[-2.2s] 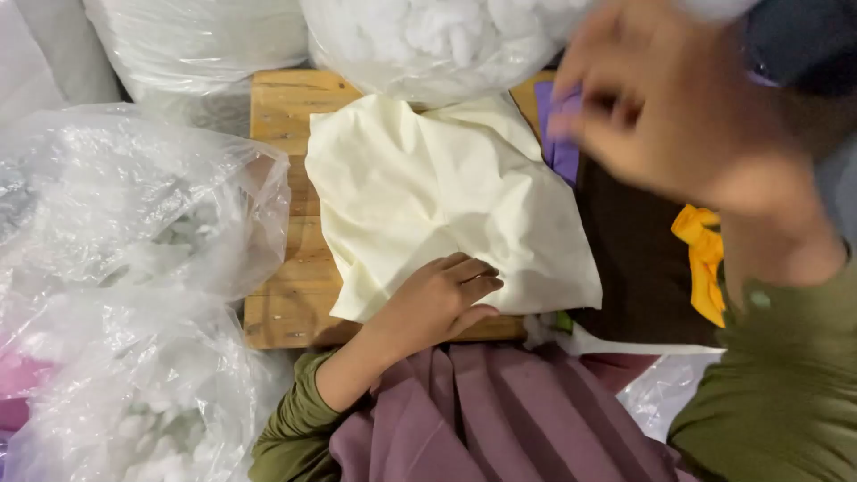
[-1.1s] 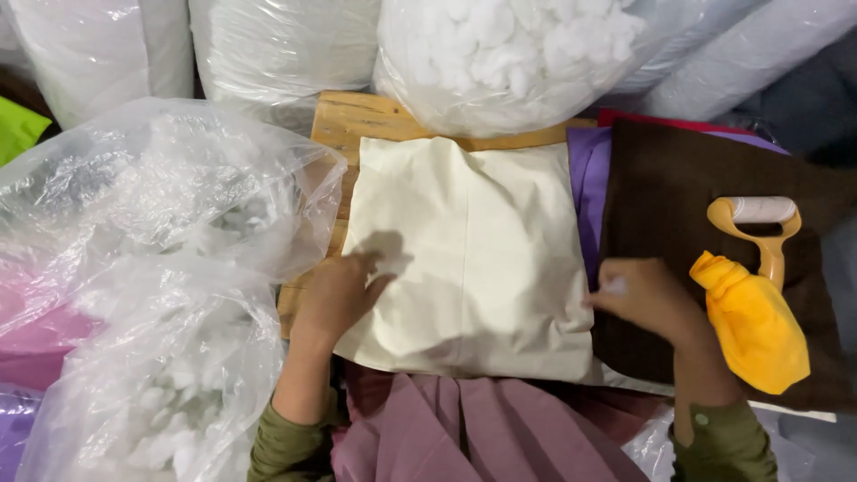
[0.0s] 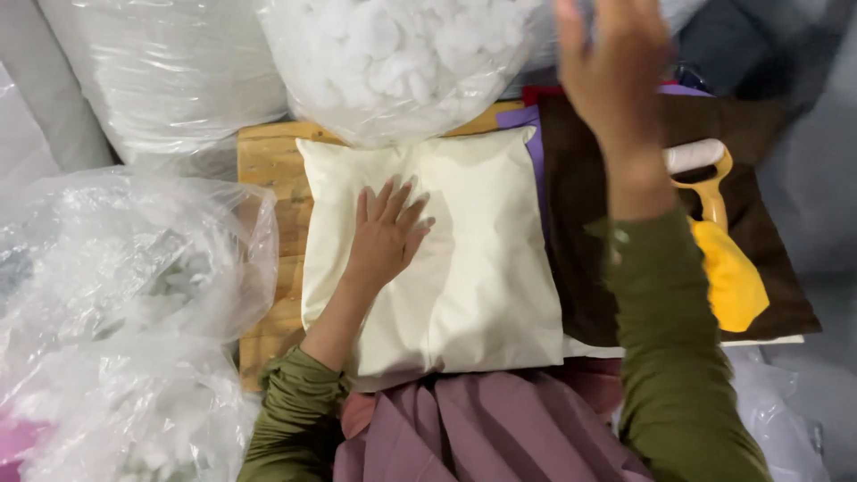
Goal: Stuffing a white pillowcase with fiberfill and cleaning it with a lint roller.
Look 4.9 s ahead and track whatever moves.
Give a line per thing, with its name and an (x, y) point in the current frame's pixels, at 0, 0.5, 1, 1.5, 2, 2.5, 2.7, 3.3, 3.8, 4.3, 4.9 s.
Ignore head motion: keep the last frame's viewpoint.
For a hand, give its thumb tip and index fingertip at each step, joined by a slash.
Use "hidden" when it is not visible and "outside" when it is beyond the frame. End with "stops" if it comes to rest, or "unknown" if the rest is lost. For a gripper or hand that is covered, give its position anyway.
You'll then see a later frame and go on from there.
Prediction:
cream white pillowcase: (431, 254) (426, 258) (429, 265) (432, 252) (410, 268) (420, 262) (420, 259) (413, 258) (408, 263) stops
lint roller with yellow handle: (698, 174) (698, 125) (457, 220) (477, 250) (366, 206) (455, 275) (430, 283) (404, 273) (380, 287) (392, 298) (405, 215)
left hand: (427, 227)/(424, 200) (448, 247)/(435, 198) (385, 238)/(366, 198) (372, 238)/(355, 196) (356, 306)/(323, 268) (362, 299)/(344, 261) (344, 238)/(338, 205) (309, 222)/(309, 193) (337, 310)/(310, 278) (296, 308)/(283, 283) (389, 310)/(358, 274)
right hand: (567, 1)/(588, 12) (718, 154)/(709, 120) (483, 236)/(470, 215) (505, 267)/(493, 246) (389, 218)/(381, 205) (509, 299)/(470, 279) (476, 312)/(451, 287) (441, 292)/(426, 279) (423, 309)/(401, 295) (435, 328)/(413, 311) (434, 239)/(422, 219)

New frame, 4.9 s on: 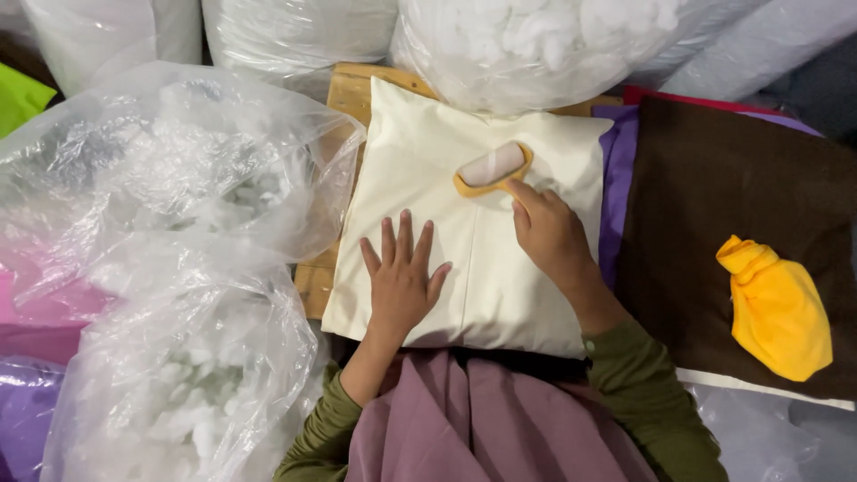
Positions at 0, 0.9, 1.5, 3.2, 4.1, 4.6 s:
lint roller with yellow handle: (495, 174) (471, 255) (487, 266) (422, 281) (492, 233) (465, 194)
left hand: (452, 266)/(429, 223) (382, 252)/(374, 219) (365, 252)/(373, 225) outside (479, 452)/(529, 450) (516, 401)/(531, 404)
right hand: (514, 207)/(507, 185) (501, 289)/(484, 268) (518, 304)/(500, 284) (458, 306)/(435, 291) (523, 268)/(508, 243) (492, 225)/(477, 201)

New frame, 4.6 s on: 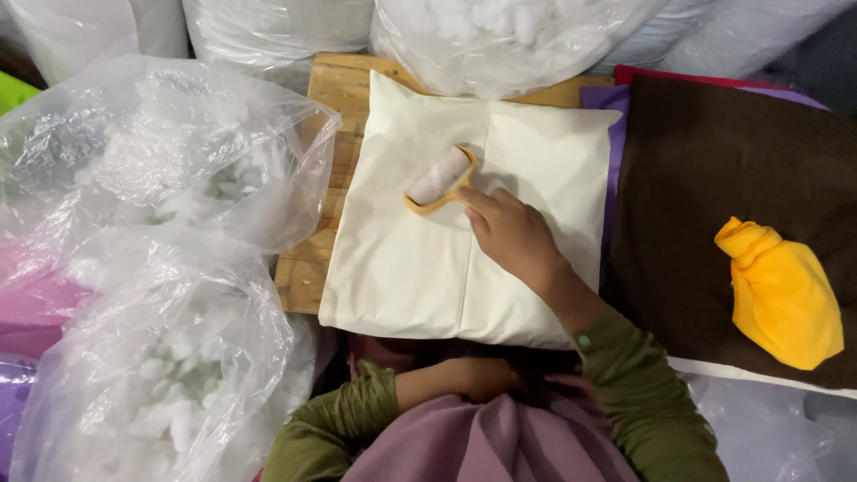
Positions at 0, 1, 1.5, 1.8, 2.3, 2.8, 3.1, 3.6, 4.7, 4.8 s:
cream white pillowcase: (471, 217) (463, 223) (456, 216) (460, 220) (456, 219) (459, 218) (464, 216) (462, 225) (465, 337) (415, 384)
lint roller with yellow handle: (445, 183) (518, 143) (472, 205) (420, 146) (522, 253) (417, 151) (518, 256) (719, 210) (718, 238) (718, 238)
left hand: (510, 398)/(526, 401) (433, 162)/(428, 131) (390, 146)/(394, 125) (378, 150)/(394, 125) (382, 147)/(390, 120) (368, 148)/(390, 121) (373, 147)/(390, 120) (482, 304)/(476, 289) (270, 373)/(312, 353) (214, 446)/(246, 418)
right hand: (473, 215)/(457, 191) (534, 175)/(528, 152) (500, 242)/(489, 224) (446, 178)/(437, 164) (564, 298)/(546, 268) (441, 188)/(431, 169) (548, 297)/(528, 276) (722, 251)/(730, 225) (686, 441)/(665, 398) (659, 421)/(703, 394)

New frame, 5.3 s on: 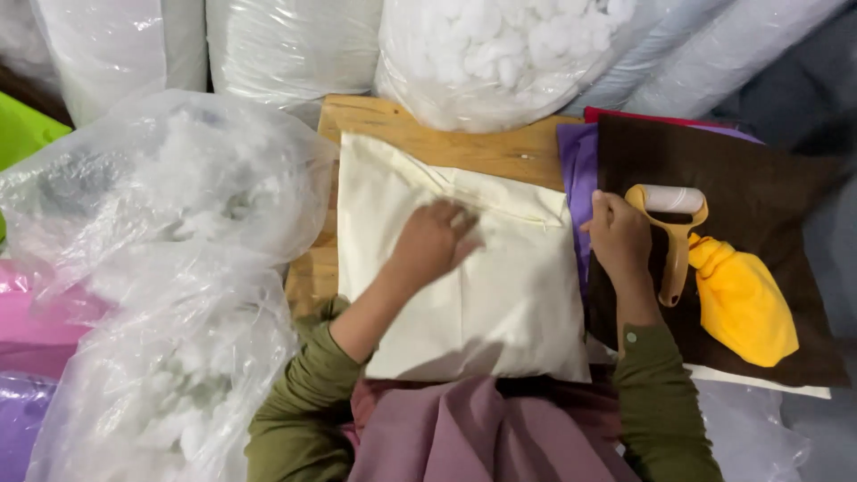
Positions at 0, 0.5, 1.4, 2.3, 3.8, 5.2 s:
cream white pillowcase: (459, 268) (462, 252) (432, 250) (446, 249) (463, 243) (461, 261)
lint roller with yellow handle: (671, 221) (664, 205) (355, 163) (435, 164) (622, 162) (668, 183)
left hand: (483, 243)/(473, 216) (499, 245)/(518, 169) (409, 276)/(380, 228) (403, 211)/(381, 174) (460, 239)/(458, 206) (492, 192)/(484, 188)
right hand: (598, 193)/(588, 213) (649, 241)/(677, 224) (382, 181)/(373, 172) (451, 187)/(444, 172) (640, 197)/(634, 173) (483, 218)/(493, 210)

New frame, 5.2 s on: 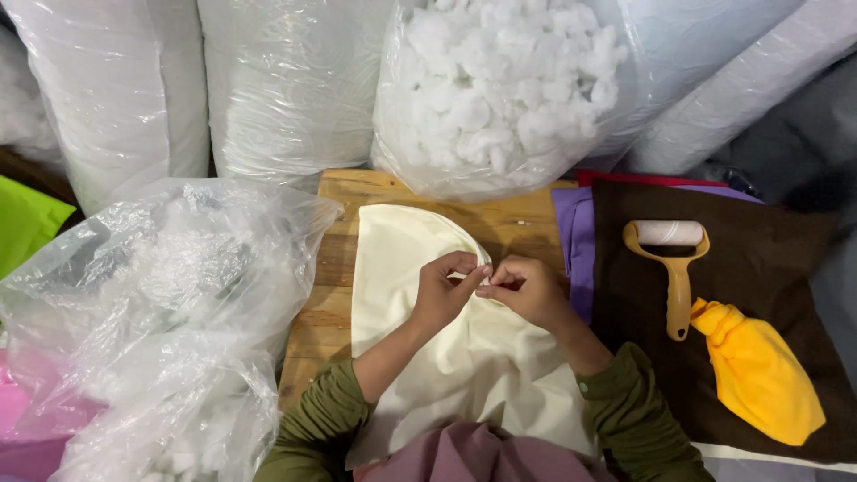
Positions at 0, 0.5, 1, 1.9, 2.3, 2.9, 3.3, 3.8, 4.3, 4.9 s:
cream white pillowcase: (462, 341) (488, 343) (503, 297) (451, 322) (517, 347) (486, 322) (489, 347) (474, 362) (452, 342) (470, 319)
left hand: (490, 271)/(482, 265) (496, 369)/(451, 345) (356, 183)/(358, 179) (309, 311)/(336, 284) (421, 415)/(434, 317) (391, 307)/(405, 293) (392, 328)/(399, 326) (453, 383)/(465, 338) (350, 334)/(378, 295) (458, 327)/(465, 297)
right hand: (483, 295)/(493, 286) (537, 269)/(531, 276) (624, 254)/(684, 249) (569, 335)/(565, 334) (642, 294)/(611, 278) (617, 310)/(588, 293) (580, 297)/(571, 278) (508, 379)/(481, 370) (471, 365)/(468, 352) (490, 348)/(480, 325)

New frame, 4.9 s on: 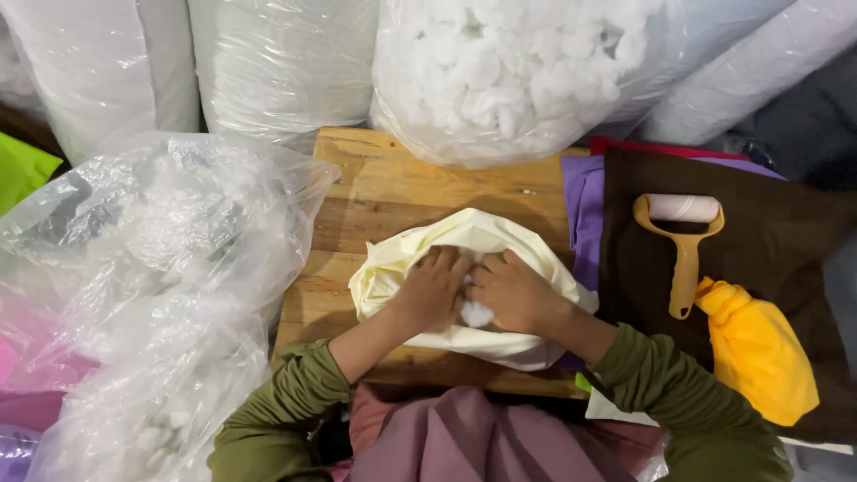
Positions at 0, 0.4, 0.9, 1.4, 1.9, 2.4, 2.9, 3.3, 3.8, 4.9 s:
cream white pillowcase: (471, 288) (481, 294) (481, 289) (485, 289) (480, 293) (479, 289) (477, 293) (489, 284) (489, 284) (472, 285)
handful of white fiberfill: hidden hidden hidden hidden hidden hidden hidden hidden outside (459, 279)
left hand: (458, 295)/(467, 265) (476, 324)/(482, 281) (472, 308)/(472, 277) (464, 345)/(484, 269) (432, 352)/(446, 265) (444, 350)/(454, 297) (515, 114)/(519, 23) (518, 72)/(510, 27) (492, 37)/outside (434, 282)/(422, 274)
right hand: (490, 318)/(481, 295) (475, 335)/(485, 297) (477, 310)/(497, 303) (491, 287)/(476, 268) (512, 336)/(493, 300) (505, 322)/(475, 284) (493, 292)/(476, 265) (521, 97)/(506, 18) (582, 7)/(585, 6) (503, 300)/(486, 280)

